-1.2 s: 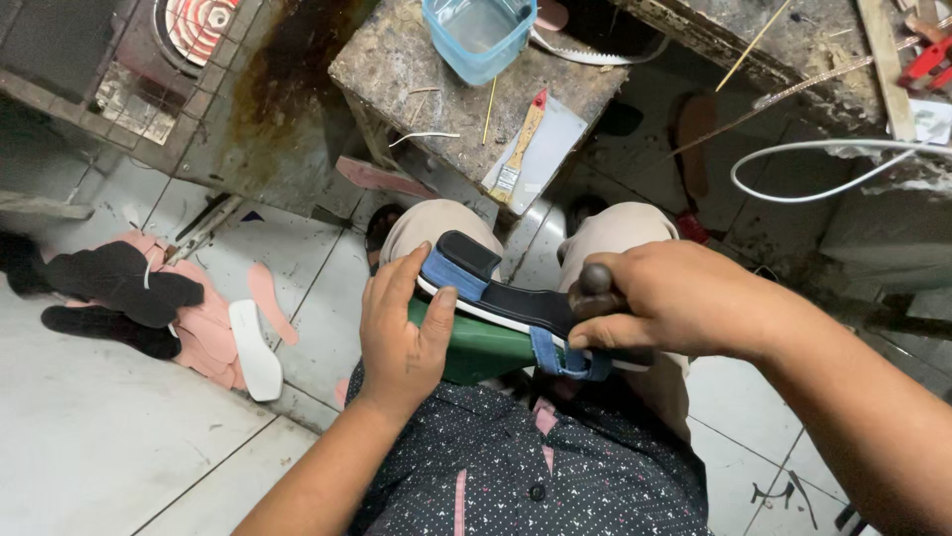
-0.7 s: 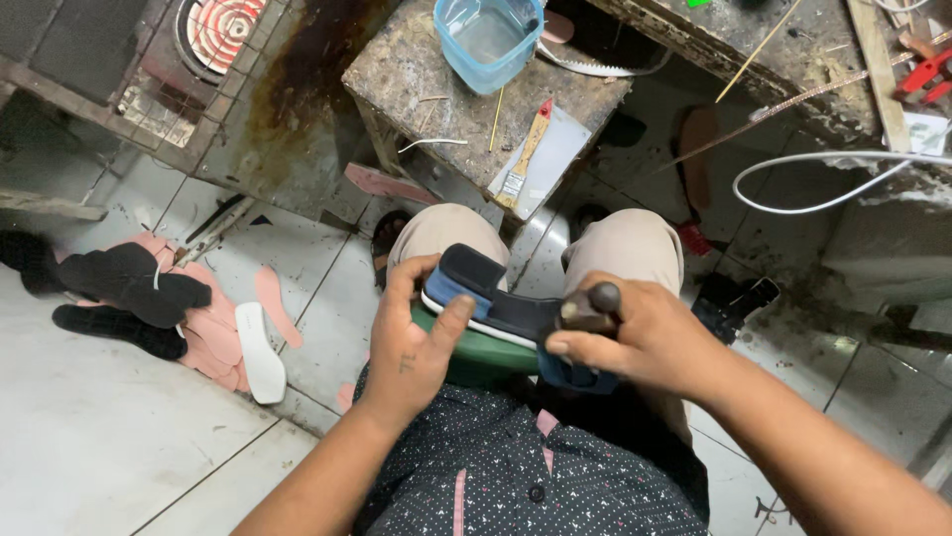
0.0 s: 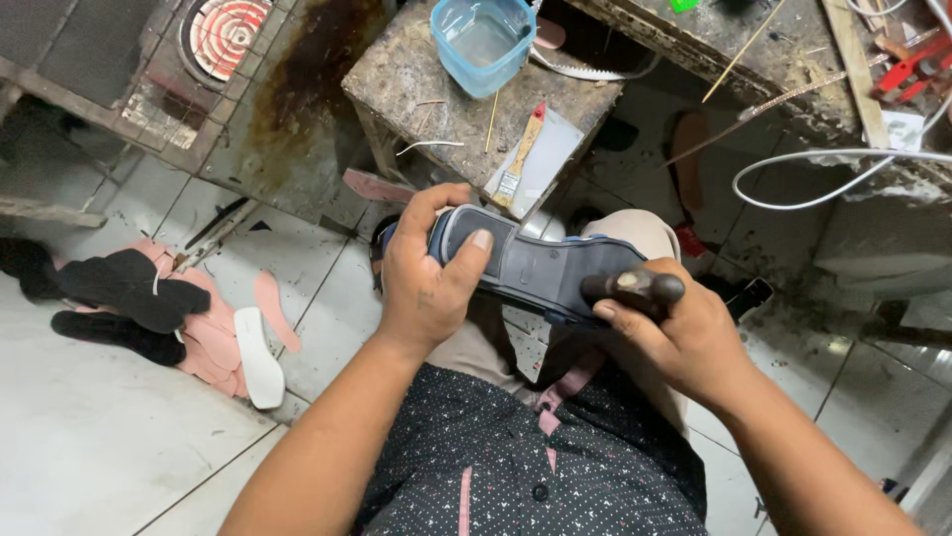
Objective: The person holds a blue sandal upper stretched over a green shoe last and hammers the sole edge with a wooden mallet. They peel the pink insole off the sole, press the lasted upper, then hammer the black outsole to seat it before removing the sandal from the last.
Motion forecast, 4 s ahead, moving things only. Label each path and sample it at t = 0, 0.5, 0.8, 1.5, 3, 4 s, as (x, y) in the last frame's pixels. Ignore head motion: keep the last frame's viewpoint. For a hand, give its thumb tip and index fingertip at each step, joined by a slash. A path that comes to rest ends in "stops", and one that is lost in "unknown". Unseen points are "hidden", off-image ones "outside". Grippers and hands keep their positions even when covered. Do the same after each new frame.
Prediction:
blue-strapped sandal with black sole: (538, 271) (542, 248) (548, 248) (561, 267) (572, 274) (561, 277)
wooden-handled hammer: (632, 289) (562, 296) (529, 289) (593, 312) outside (679, 277)
left hand: (485, 240)/(465, 200) (484, 218)/(474, 190) (482, 224)/(465, 189) (507, 316)/(491, 237) (537, 278)/(543, 254) (537, 277)/(545, 254)
right hand: (604, 315)/(629, 283) (544, 325)/(572, 285) (514, 315)/(542, 274) (571, 349)/(580, 323) (761, 357)/(752, 332) (660, 320)/(695, 327)

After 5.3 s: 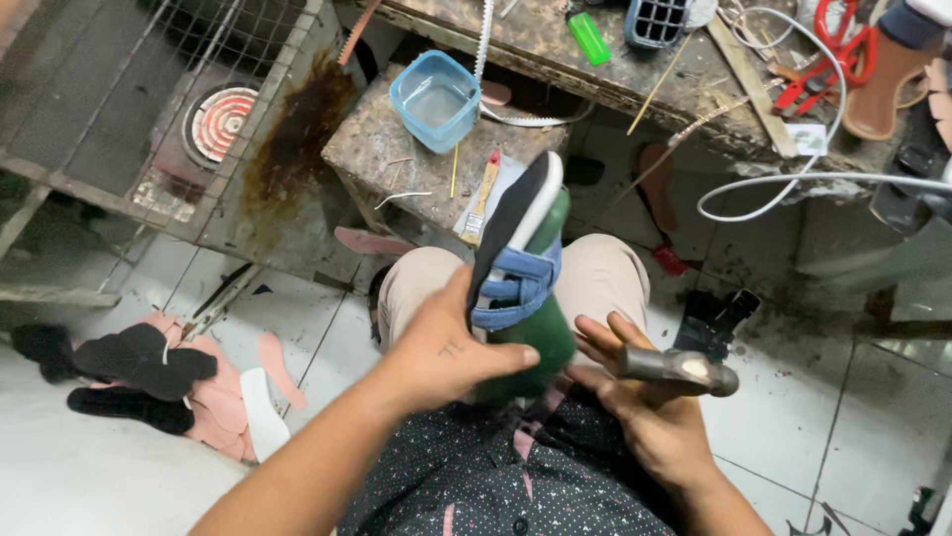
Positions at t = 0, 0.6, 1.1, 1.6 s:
blue-strapped sandal with black sole: (513, 261) (438, 346) (382, 347) (428, 355)
green shoe last: (538, 325) (707, 369) hidden hidden
wooden-handled hammer: (677, 372) (812, 353) (793, 335) (771, 314)
left hand: (526, 348)/(508, 277) (404, 333)/(444, 308) (299, 342)/(293, 293) (390, 251)/(403, 247)
right hand: (612, 392)/(624, 333) (750, 384)/(751, 351) (658, 354)/(646, 367) (727, 341)/(724, 316)

